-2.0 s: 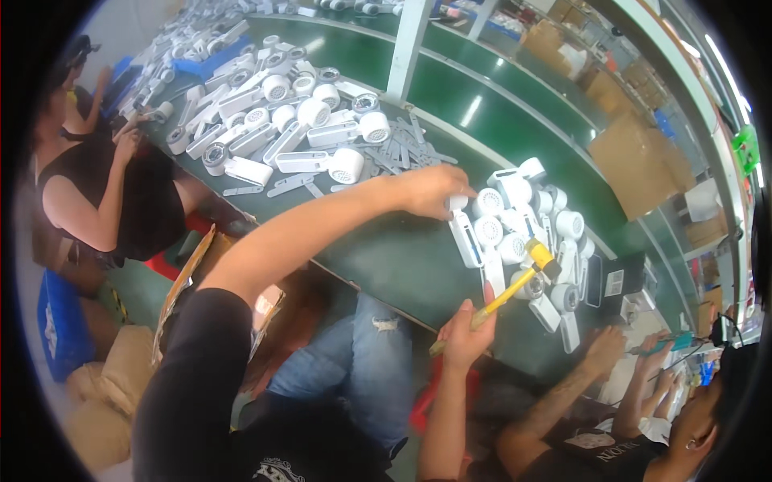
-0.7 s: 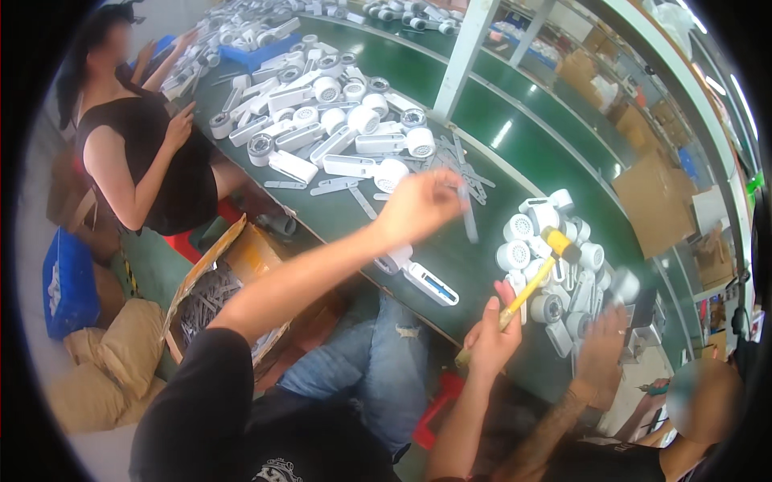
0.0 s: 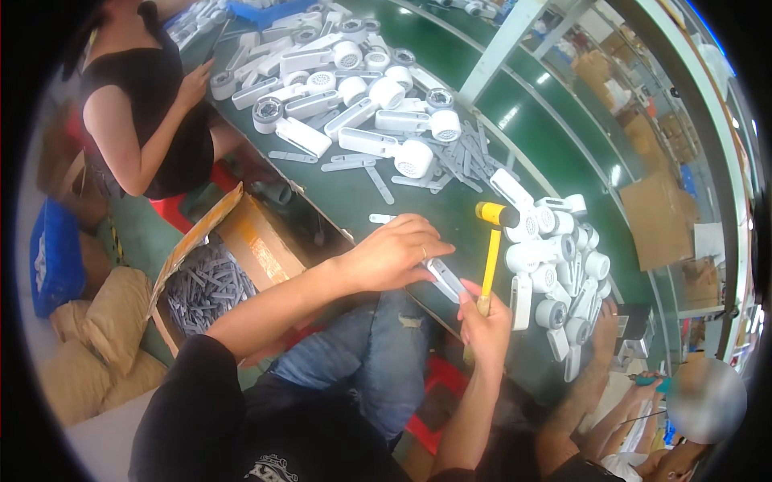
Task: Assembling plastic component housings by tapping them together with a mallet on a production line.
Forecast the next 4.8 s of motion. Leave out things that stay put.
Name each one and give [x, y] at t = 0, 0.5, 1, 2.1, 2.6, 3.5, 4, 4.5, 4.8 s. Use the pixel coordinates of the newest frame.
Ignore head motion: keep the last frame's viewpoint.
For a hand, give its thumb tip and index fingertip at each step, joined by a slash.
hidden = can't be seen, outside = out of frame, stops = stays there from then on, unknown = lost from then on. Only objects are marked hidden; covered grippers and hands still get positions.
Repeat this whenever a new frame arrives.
yellow-handled mallet: [491, 263] [491, 266] [491, 269] [482, 340] [496, 338] [491, 336] [508, 341] [472, 324] [482, 325]
white handheld fan housing: [433, 270] [440, 277] [444, 280] [446, 276] [477, 286] stops
gray plastic cover strip: [445, 278] [448, 282] [451, 285] [455, 288] [463, 282] stops
left hand: [427, 279]/[450, 251] [431, 281]/[438, 269] [438, 283]/[451, 285] [441, 280]/[453, 278] [435, 292]/[453, 282] [442, 288]/[458, 282] [440, 287]/[458, 282] [441, 287]/[464, 242] [441, 285]/[462, 238]
right hand: [463, 294]/[463, 281] [466, 289]/[466, 284] [464, 284]/[459, 283] [469, 372]/[481, 348] [480, 376]/[496, 351] [469, 365]/[494, 342] [475, 378]/[500, 352] [456, 364]/[476, 338] [455, 366]/[475, 338]

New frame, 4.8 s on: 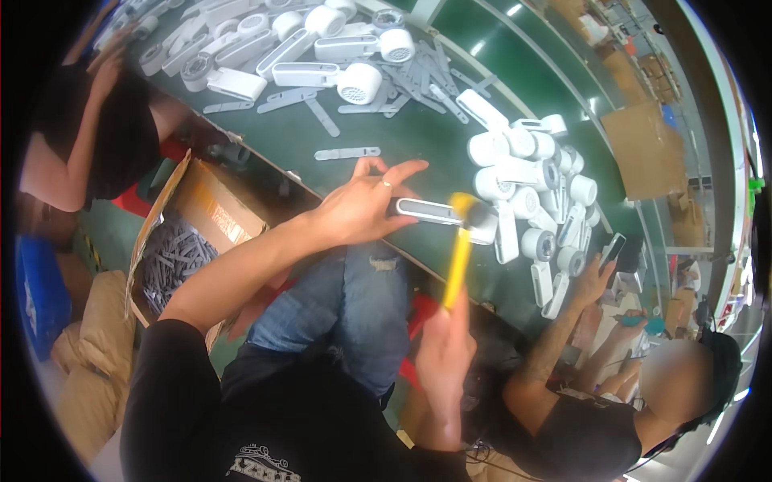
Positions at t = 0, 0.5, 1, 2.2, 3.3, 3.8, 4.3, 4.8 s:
yellow-handled mallet: [457, 261] [510, 229] [504, 222] [538, 323] [467, 200] [469, 213] [488, 229] [473, 286]
white handheld fan housing: [448, 216] [345, 147] outside hidden hidden hidden hidden hidden
white handheld fan housing: [503, 219] [503, 219] [503, 219] [511, 229] [418, 215] [421, 215] stops
gray plastic cover strip: [426, 211] [321, 154] hidden hidden hidden hidden hidden hidden
gray plastic cover strip: [347, 153] [347, 153] [347, 153] [511, 312] [428, 220] [430, 223] [435, 225] [436, 224]
left hand: [405, 221]/[422, 165] [299, 173]/[301, 155] outside [492, 216]/[504, 213] [411, 217]/[413, 207] [411, 219]/[422, 209] [410, 221]/[427, 221] [419, 220]/[433, 218]
right hand: [432, 312]/[451, 277] [494, 262]/[501, 237] [483, 256]/[489, 232] [503, 319]/[498, 314] [444, 228]/[444, 222] [450, 222]/[434, 224] [473, 261]/[476, 240] [451, 325]/[464, 296]

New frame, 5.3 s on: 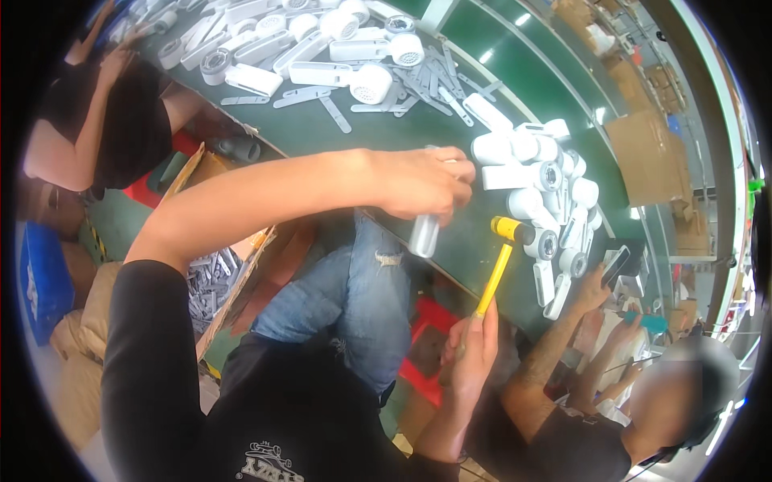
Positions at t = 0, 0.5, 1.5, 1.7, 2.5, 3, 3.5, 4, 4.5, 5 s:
yellow-handled mallet: [495, 278] [474, 237] [451, 226] [495, 238] [481, 230] [520, 234] [560, 283] [490, 241] [524, 236] [516, 241]
white handheld fan housing: [428, 217] [431, 178] [431, 179] [431, 178] [426, 180] outside hidden hidden hidden hidden
white handheld fan housing: [543, 269] [543, 269] [543, 269] [543, 269] [543, 269] [543, 269] [540, 272] [465, 226] [432, 200] [432, 200]
gray plastic cover strip: [423, 231] [414, 181] [414, 181] [414, 181] [407, 181] outside hidden hidden hidden hidden
left hand: [427, 216]/[440, 221] [389, 199]/[403, 182] [394, 197]/[405, 183] [392, 197]/[405, 182] [386, 198]/[398, 182] [232, 7]/outside [357, 91]/[382, 72] [448, 229]/[460, 179] [412, 104]/[429, 90] [452, 178]/[446, 162]
right hand: [480, 313]/[482, 289] [456, 291]/[472, 259] [432, 272]/[454, 243] [460, 289]/[478, 262] [460, 277]/[472, 249] [504, 263]/[511, 243] [531, 298]/[555, 292] [464, 266]/[492, 254] [484, 244]/[490, 230] [472, 249]/[476, 231]

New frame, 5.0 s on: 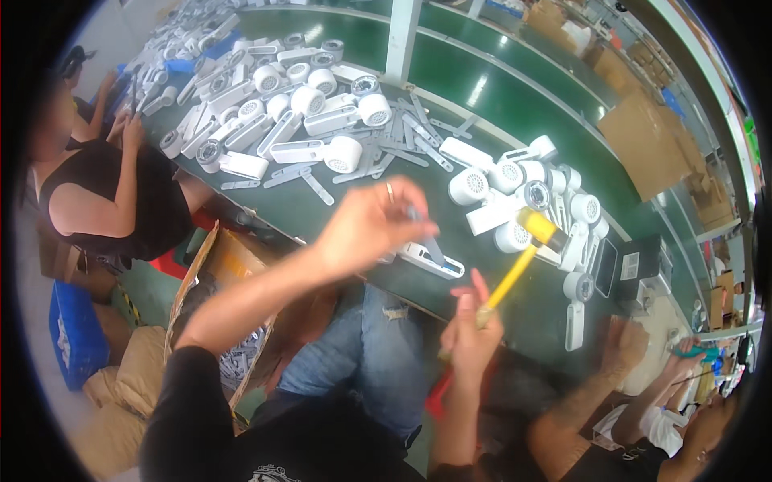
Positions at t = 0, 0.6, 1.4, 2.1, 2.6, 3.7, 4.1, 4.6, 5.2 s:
yellow-handled mallet: [510, 277] [528, 284] [478, 239] [475, 243] [497, 314] [487, 313] [449, 280] [438, 281] [519, 264]
white handheld fan housing: [419, 254] [422, 258] [428, 259] [432, 261] [427, 262] [429, 241] [427, 238] [427, 240] [343, 211]
gray plastic cover strip: [426, 237] [471, 291] [439, 263] [445, 268] [440, 270] [415, 247] [411, 242] [405, 244] [325, 221]
left hand: [428, 231]/[421, 215] [420, 276]/[434, 227] [415, 264]/[413, 252] [426, 267]/[436, 260] [425, 268]/[434, 260] [398, 269]/[419, 257] [391, 259]/[405, 247] [396, 260]/[399, 211] [310, 238]/[309, 213]
right hand: [464, 294]/[470, 274] [477, 299]/[475, 291] [450, 269]/[453, 263] [448, 279]/[459, 265] [472, 358]/[484, 330] [469, 358]/[487, 326] [444, 324]/[467, 291] [433, 327]/[447, 291] [504, 298]/[515, 277]

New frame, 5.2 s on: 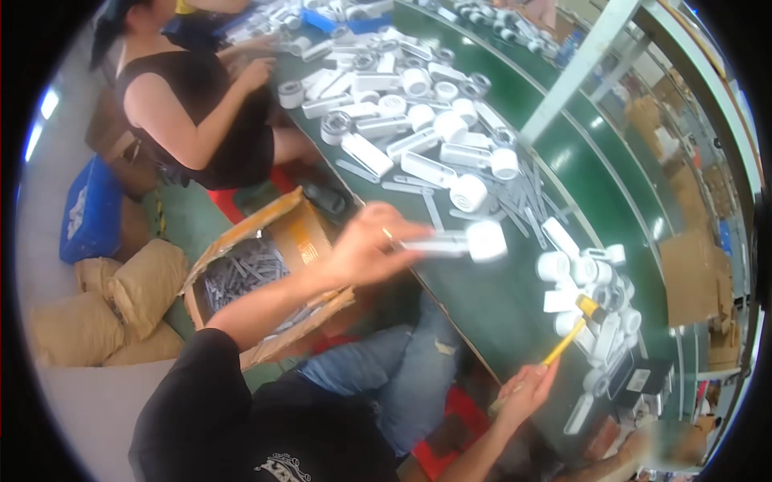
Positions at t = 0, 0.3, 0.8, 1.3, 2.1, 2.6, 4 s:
yellow-handled mallet: [563, 343] [564, 343] [563, 360] [559, 352] [550, 334] [561, 332] [538, 312]
white handheld fan housing: [456, 245] [382, 61] hidden hidden hidden hidden hidden
white handheld fan housing: [556, 268] [556, 268] [567, 268] [491, 274] [490, 293] [490, 293] [496, 306]
gray plastic cover strip: [435, 246] [368, 67] hidden hidden hidden hidden hidden
gray plastic cover strip: hidden hidden hidden hidden hidden [518, 315] [499, 316]
left hand: [413, 254]/[426, 232] [366, 72]/[363, 59] [548, 272]/[567, 253] [474, 233]/[465, 235] [527, 231]/[531, 228] [518, 308]/[514, 301] [486, 309]/[500, 310]
right hand: [542, 367]/[555, 352] [543, 366]/[555, 352] [531, 360]/[543, 350] [526, 357]/[536, 344] [516, 339]/[527, 325] [522, 336]/[520, 329] [508, 320]/[502, 318]

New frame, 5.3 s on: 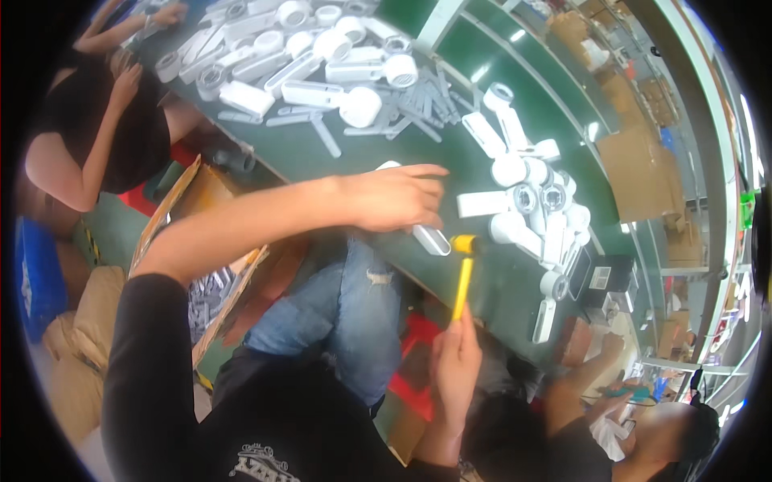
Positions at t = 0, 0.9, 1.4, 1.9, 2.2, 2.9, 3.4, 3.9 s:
yellow-handled mallet: [462, 288] [437, 254] [413, 262] [499, 235] [504, 241] [522, 269] [453, 224] [505, 252]
white handheld fan housing: [419, 224] [423, 209] [418, 211] [256, 74] [200, 29] hidden hidden hidden
white handheld fan housing: [492, 202] [492, 202] [492, 202] [492, 202] [492, 202] [494, 199] [429, 213] [420, 247]
gray plastic cover strip: [429, 239] [405, 209] [393, 210] [234, 89] [190, 36] hidden hidden hidden
left hand: [411, 230]/[428, 228] [383, 225]/[396, 211] [382, 222]/[385, 178] [225, 109]/[218, 85] [189, 41]/[180, 36] [470, 207]/[484, 190] [401, 225]/[398, 209] [431, 132]/[441, 131]
right hand: [452, 325]/[461, 300] [426, 303]/[446, 272] [410, 310]/[425, 275] [484, 268]/[493, 249] [486, 269]/[495, 250] [484, 273]/[495, 259] [425, 266]/[435, 253] [467, 277]/[477, 260]

